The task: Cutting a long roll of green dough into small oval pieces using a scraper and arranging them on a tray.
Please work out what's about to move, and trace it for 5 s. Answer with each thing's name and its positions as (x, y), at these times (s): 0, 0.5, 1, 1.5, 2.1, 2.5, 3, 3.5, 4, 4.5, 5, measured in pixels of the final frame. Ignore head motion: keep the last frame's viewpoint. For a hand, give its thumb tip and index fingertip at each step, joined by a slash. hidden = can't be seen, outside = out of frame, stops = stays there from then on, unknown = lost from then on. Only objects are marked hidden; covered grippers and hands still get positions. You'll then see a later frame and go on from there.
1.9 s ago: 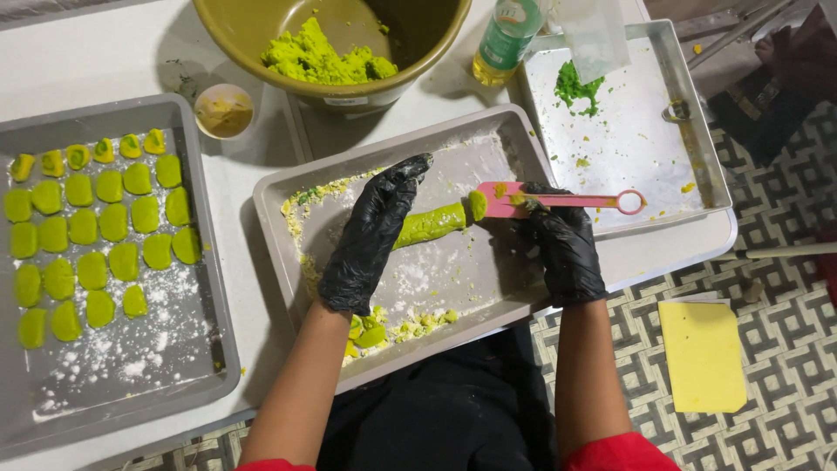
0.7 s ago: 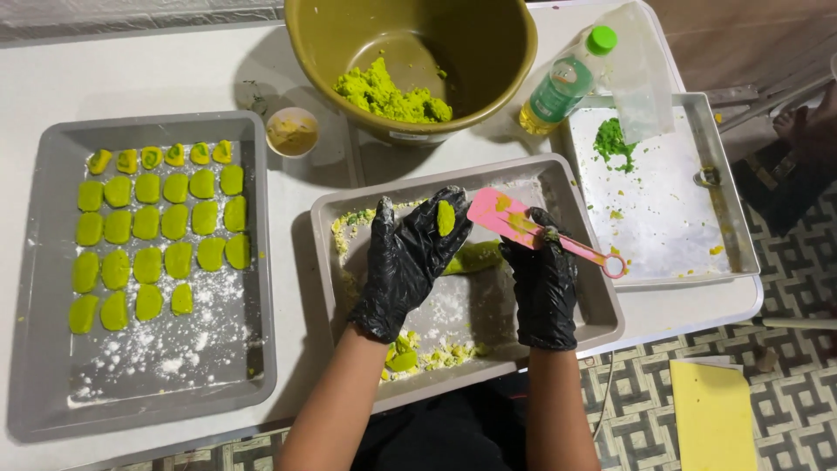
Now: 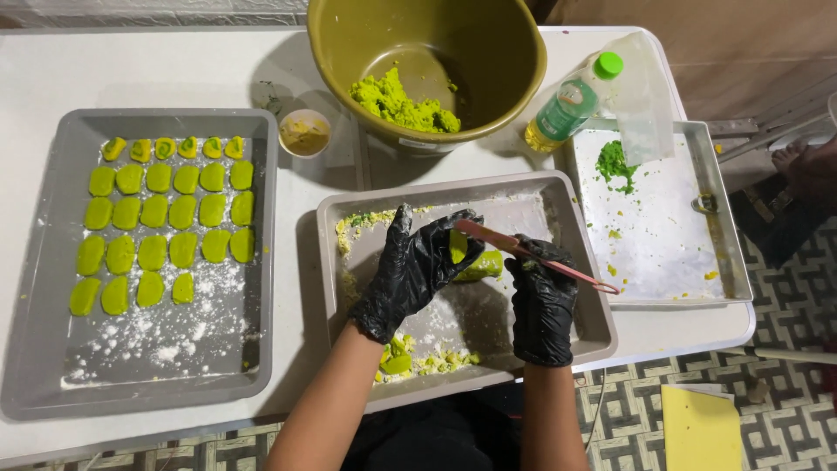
oval green dough slice: (458, 245) (446, 237) (437, 227) (451, 236) (455, 240) (457, 241) (462, 246) (459, 243) (452, 237) (446, 234) (444, 232)
left hand: (409, 210)/(463, 209) (383, 202)/(446, 196) (364, 208)/(431, 190) (386, 210)/(449, 197) (389, 208)/(450, 197) (396, 208)/(456, 198) (399, 209)/(463, 202) (398, 208)/(459, 202) (387, 205)/(451, 196) (380, 206)/(444, 194) (374, 206)/(443, 190)
right hand: (521, 247)/(536, 244) (510, 246)/(531, 235) (528, 249)/(537, 238) (523, 244)/(541, 236) (528, 238)/(542, 231) (535, 246)/(549, 237) (535, 239)/(548, 233) (536, 240)/(551, 237) (528, 245)/(542, 236) stops

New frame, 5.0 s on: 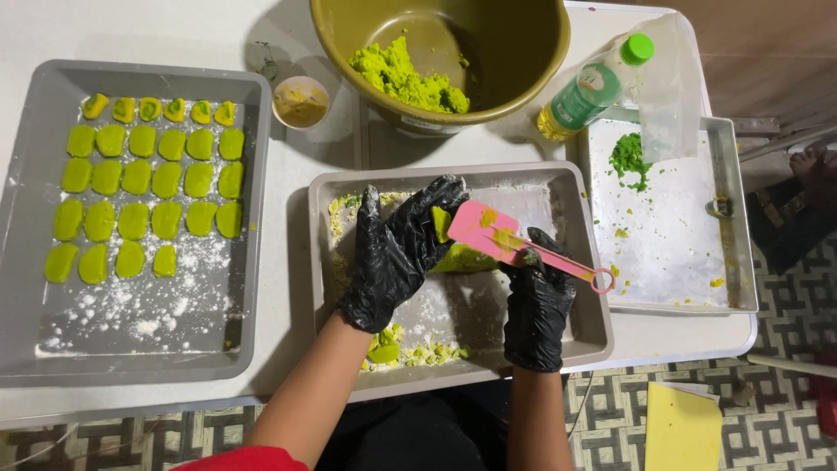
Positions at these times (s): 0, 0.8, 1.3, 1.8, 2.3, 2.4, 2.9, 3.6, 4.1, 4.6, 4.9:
pink spatula: (526, 246) (528, 247) (520, 255) (524, 254) (522, 260) (537, 257) (511, 255) (525, 250) (537, 256) (539, 255) (533, 252)
oval green dough slice: (441, 224) (437, 220) (439, 216) (444, 222) (455, 241) (452, 238) (432, 218) (467, 218) (469, 223) (430, 224) (156, 224)
left hand: (367, 191)/(442, 178) (368, 196)/(434, 177) (361, 207)/(435, 181) (410, 190)/(451, 182) (387, 195)/(460, 192) (380, 195)/(453, 188) (361, 191)/(424, 168) (393, 207)/(448, 183) (473, 234)/(473, 191) (433, 230)/(429, 187) (182, 233)/(138, 214)
right hand: (524, 247)/(539, 236) (522, 246)/(553, 243) (512, 256)/(538, 248) (524, 253)/(552, 247) (511, 249)/(530, 244) (521, 245)/(540, 241) (505, 254)/(526, 239) (522, 245)/(535, 246) (523, 241)/(539, 238) (536, 243)/(549, 246) (536, 254)/(542, 247)

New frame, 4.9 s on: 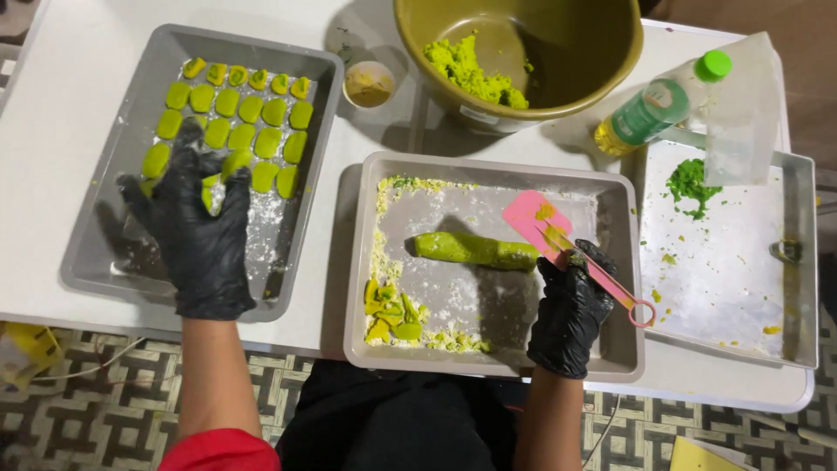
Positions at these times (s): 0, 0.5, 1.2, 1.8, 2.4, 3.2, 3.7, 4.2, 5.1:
pink spatula: (573, 253) (570, 254) (634, 271) (611, 252) (584, 244) (644, 280) (626, 292) (632, 292) (688, 298)
oval green dough slice: (235, 164) (244, 205) (248, 208) stops
thin green dough sliver: hidden hidden hidden hidden hidden hidden (542, 265) (542, 260) (561, 261)
left hand: (253, 177)/(223, 150) (252, 206)/(215, 172) (303, 181)/(265, 148) (525, 267)/(527, 229) (524, 272)/(534, 232) (528, 284)/(547, 248) (530, 258)/(549, 224) (511, 221)/(512, 198) (519, 259)/(536, 223)
right hand: (576, 254)/(582, 250) (569, 250)/(587, 255) (641, 271)/(653, 266) (581, 247)/(590, 235) (561, 245)/(569, 228) (626, 266)/(638, 261) (612, 286)/(629, 283) (614, 279)/(630, 280) (663, 277)/(687, 277)

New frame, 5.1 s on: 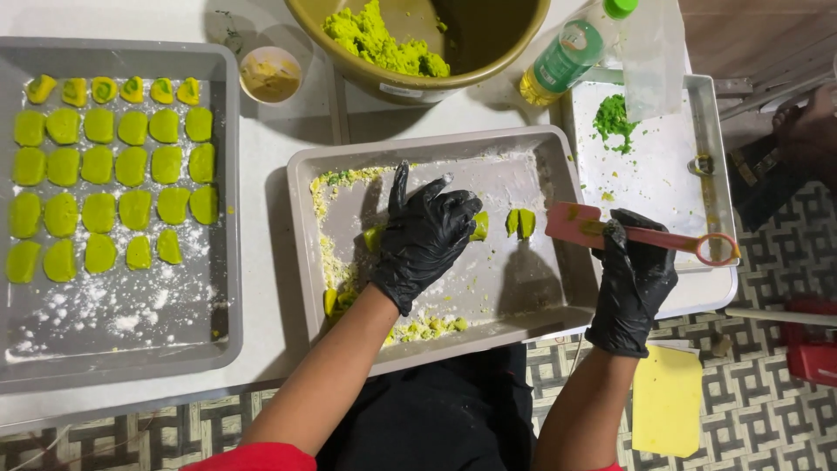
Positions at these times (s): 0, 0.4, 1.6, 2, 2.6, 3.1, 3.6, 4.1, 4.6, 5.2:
pink spatula: (634, 235) (622, 258) (633, 261) (563, 215) (508, 202) (523, 192) (621, 232) (558, 250) (434, 313) (580, 215)
oval green dough slice: (526, 224) (526, 224) (569, 203) (415, 171) (430, 181) (423, 173) (411, 160) (399, 152) (372, 141) (422, 155)
thin green dough sliver: (511, 222) (511, 222) (511, 222) (511, 222) (511, 222) (511, 222) (511, 222) (484, 285) hidden hidden
left hand: (473, 231)/(483, 192) (483, 248)/(493, 209) (588, 191)/(586, 169) (402, 179)/(415, 156) (428, 185)/(421, 162) (367, 164)/(417, 156) (344, 162)/(409, 145) (334, 156)/(396, 139) (302, 158)/(362, 130) (350, 159)/(412, 135)
right hand: (610, 220)/(630, 215) (607, 238)/(624, 235) (634, 250)/(644, 245) (560, 218)/(574, 195) (488, 204)/(499, 186) (519, 195)/(541, 184) (611, 224)/(634, 219) (558, 257)/(567, 237) (409, 312)/(419, 280) (571, 214)/(592, 214)

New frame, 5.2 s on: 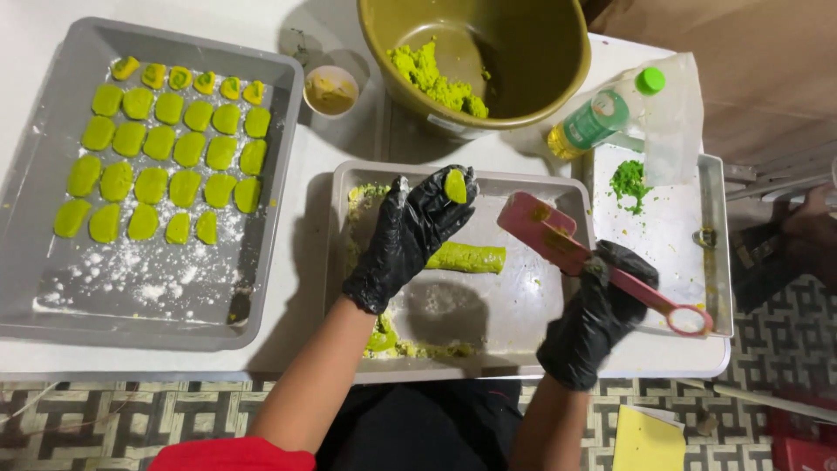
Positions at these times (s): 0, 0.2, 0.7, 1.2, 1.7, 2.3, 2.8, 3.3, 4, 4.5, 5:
pink spatula: (595, 262) (541, 250) (544, 260) (554, 256) (538, 229) (539, 227) (531, 230) (532, 237) (551, 246) (537, 240) (540, 235)
oval green dough slice: (455, 186) (456, 183) (478, 202) (463, 190) (469, 200) (474, 211) (470, 208) (463, 189) (464, 192) (465, 190) (470, 189)
left hand: (395, 178)/(452, 166) (394, 179)/(452, 166) (419, 189)/(464, 178) (396, 180)/(459, 173) (400, 181)/(468, 182) (408, 183)/(472, 191) (405, 179)/(474, 185) (386, 177)/(462, 173) (381, 182)/(460, 172) (383, 183)/(458, 171) (417, 197)/(463, 180)
right hand: (587, 259)/(606, 262) (531, 236)/(560, 244) (543, 246)/(565, 252) (570, 259)/(583, 256) (552, 242)/(558, 230) (553, 242)/(557, 230) (552, 242)/(560, 230) (550, 243)/(557, 238) (563, 247)/(569, 243) (551, 249)/(560, 244) (544, 241)/(554, 235)

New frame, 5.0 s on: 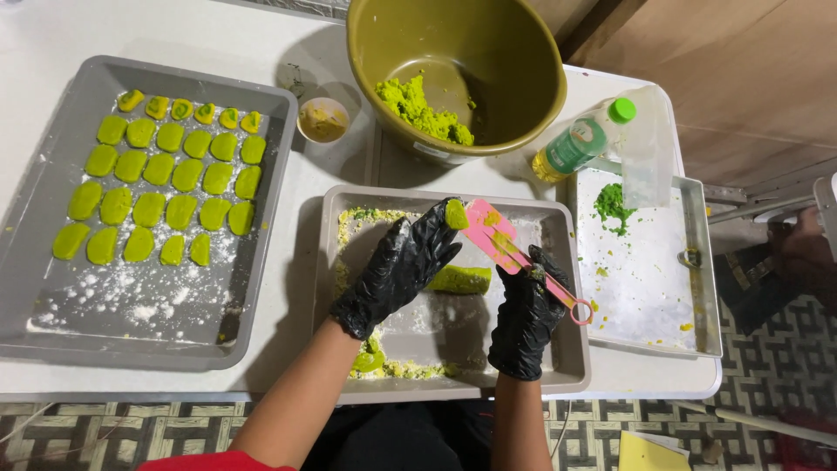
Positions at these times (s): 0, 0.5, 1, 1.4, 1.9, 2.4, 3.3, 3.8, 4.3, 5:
pink spatula: (523, 259) (510, 267) (504, 267) (509, 261) (517, 261) (513, 257) (560, 306) (529, 349) (527, 315) (497, 309)
oval green dough slice: (455, 215) (440, 214) (436, 208) (412, 203) (134, 265) (222, 251) stops
left hand: (403, 222)/(448, 206) (462, 232)/(443, 203) (453, 226)/(438, 202) (425, 224)/(410, 200) (132, 279)/(112, 267) (230, 249)/(192, 234) (467, 303)/(469, 256) (480, 279)/(474, 268) (482, 285)/(479, 265) (487, 291)/(486, 256)
right hand: (527, 265)/(537, 258) (499, 268)/(516, 257) (491, 269)/(509, 260) (498, 264)/(517, 256) (527, 275)/(534, 258) (524, 254)/(542, 245) (552, 306)/(567, 296) (518, 375)/(513, 341) (515, 340)/(533, 311) (488, 333)/(499, 299)

